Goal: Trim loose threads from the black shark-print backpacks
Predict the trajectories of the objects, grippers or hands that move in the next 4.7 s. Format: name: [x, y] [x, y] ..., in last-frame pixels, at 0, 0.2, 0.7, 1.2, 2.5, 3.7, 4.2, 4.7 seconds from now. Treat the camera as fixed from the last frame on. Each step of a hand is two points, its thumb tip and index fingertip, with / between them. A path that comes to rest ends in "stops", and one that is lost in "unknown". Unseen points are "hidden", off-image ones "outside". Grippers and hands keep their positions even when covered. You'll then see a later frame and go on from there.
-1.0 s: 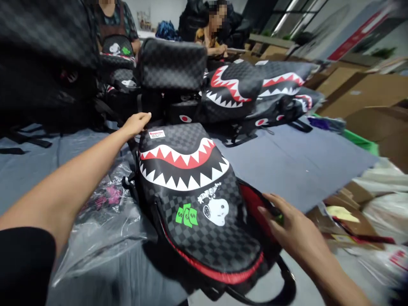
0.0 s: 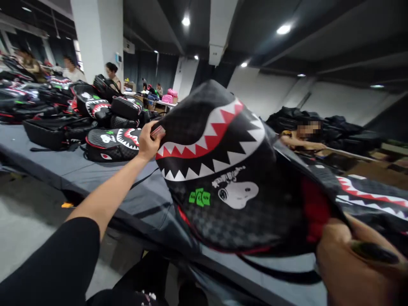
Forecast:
black checkered shark-print backpack: [239, 174] [183, 193] [158, 226] [148, 219] [168, 233] [165, 229] stops
green pen-shaped thread trimmer: [234, 282] [190, 282] [197, 215] [200, 220] [204, 215] [195, 209] [189, 193] [219, 207]
left hand: [165, 134]/[161, 126] [135, 153]/[134, 154] [161, 195]/[157, 180] [171, 214]/[177, 198] [193, 193]/[189, 195] [192, 195]/[189, 197] [187, 190]/[188, 184] [198, 201]/[193, 200]

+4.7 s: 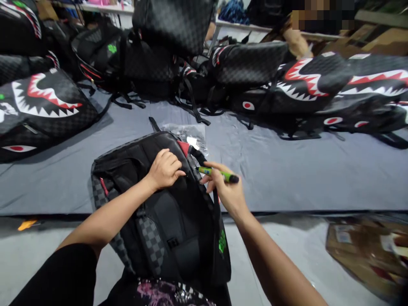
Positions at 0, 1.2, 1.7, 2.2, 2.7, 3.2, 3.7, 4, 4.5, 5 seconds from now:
black checkered shark-print backpack: [159, 208] [146, 186] [146, 190] [147, 190] [149, 196] [167, 223] [166, 257] [169, 235] [170, 226] [168, 221]
green pen-shaped thread trimmer: [217, 174] [210, 179] [210, 175] [212, 175] [205, 175] [201, 234] [190, 246] [190, 249] [206, 221] [199, 209]
left hand: [185, 173]/[179, 168] [183, 177]/[176, 175] [183, 177]/[177, 174] [183, 176]/[177, 174] [184, 175]/[178, 172] [183, 173]/[167, 167] [172, 206]/[180, 185] [173, 192]/[182, 163] [174, 196]/[196, 170] [177, 190]/[193, 166]
right hand: [212, 163]/[204, 161] [194, 172]/[195, 176] [196, 170]/[196, 177] [196, 170]/[196, 177] [196, 171]/[197, 176] [192, 220]/[186, 222] [184, 227]/[182, 227] [177, 239]/[175, 225] [195, 220]/[193, 209] [189, 208]/[187, 203]

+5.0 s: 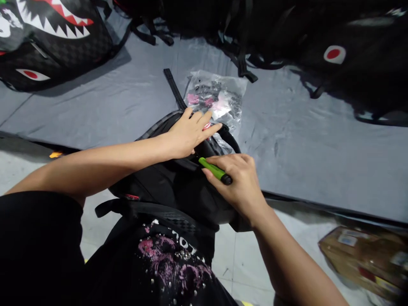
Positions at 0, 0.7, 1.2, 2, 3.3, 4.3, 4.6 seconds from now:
black checkered shark-print backpack: [175, 177] [174, 176] [172, 176] [173, 177] [174, 177] [174, 189] [173, 189]
green pen-shaped thread trimmer: [215, 171] [207, 166] [200, 165] [205, 168] [206, 168] [193, 173] [193, 173]
left hand: [191, 149]/[220, 124] [192, 146]/[220, 125] [195, 150]/[223, 127] [193, 144]/[221, 126] [191, 143]/[220, 126] [160, 144]/[197, 113] [157, 143]/[187, 107]
right hand: [203, 167]/[202, 162] [196, 165]/[196, 159] [193, 162]/[193, 158] [196, 162]/[197, 158] [196, 161]/[197, 158] [185, 168]/[184, 167] [182, 168]/[182, 165]

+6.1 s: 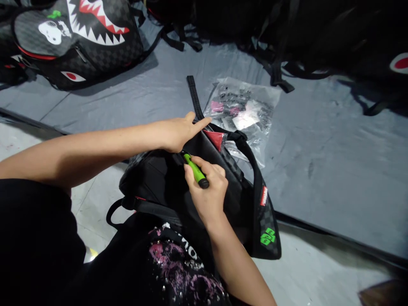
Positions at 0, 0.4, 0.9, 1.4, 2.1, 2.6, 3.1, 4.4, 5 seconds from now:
black checkered shark-print backpack: [184, 191] [184, 191] [183, 189] [182, 187] [191, 187] [195, 187] [197, 187] [188, 217] [182, 196]
green pen-shaped thread trimmer: [195, 170] [198, 172] [195, 169] [197, 170] [245, 146] [265, 142] [264, 142] [273, 206] [209, 177]
left hand: [179, 146]/[210, 120] [179, 145]/[210, 120] [180, 146]/[210, 119] [180, 145]/[209, 119] [177, 144]/[204, 120] [178, 144]/[204, 120] [178, 145]/[205, 121] [211, 177]/[220, 179] [173, 165]/[170, 131]
right hand: [189, 166]/[191, 160] [189, 166]/[190, 161] [188, 165]/[188, 159] [192, 166]/[191, 163] [247, 149]/[246, 131] [242, 130]/[237, 124] [242, 130]/[234, 117] [244, 175]/[240, 181] [210, 175]/[197, 170]

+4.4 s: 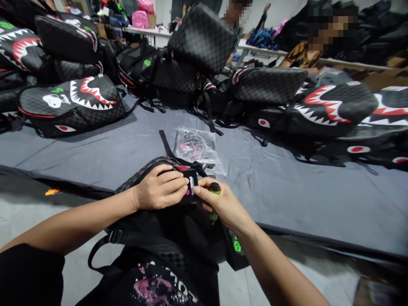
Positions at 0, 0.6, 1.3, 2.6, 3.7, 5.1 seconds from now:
green pen-shaped thread trimmer: [214, 201] [183, 196] [154, 182] [157, 179] [161, 182] [239, 177]
left hand: [179, 189]/[184, 188] [155, 190]/[151, 164] [153, 193]/[148, 165] [154, 200]/[147, 164] [155, 197]/[151, 164] [156, 194]/[152, 166]
right hand: [196, 184]/[198, 191] [183, 194]/[174, 193] [155, 185]/[148, 181] [150, 184]/[147, 185] [154, 183]/[152, 178] [219, 171]/[229, 175]

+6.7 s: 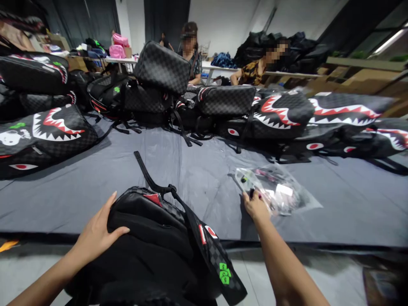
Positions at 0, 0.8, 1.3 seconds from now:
black checkered shark-print backpack: [147, 251] outside outside
clear plastic bag of tags: [278, 190] outside hidden
left hand: [126, 223]/[114, 193] outside/[250, 300] [402, 191]/outside

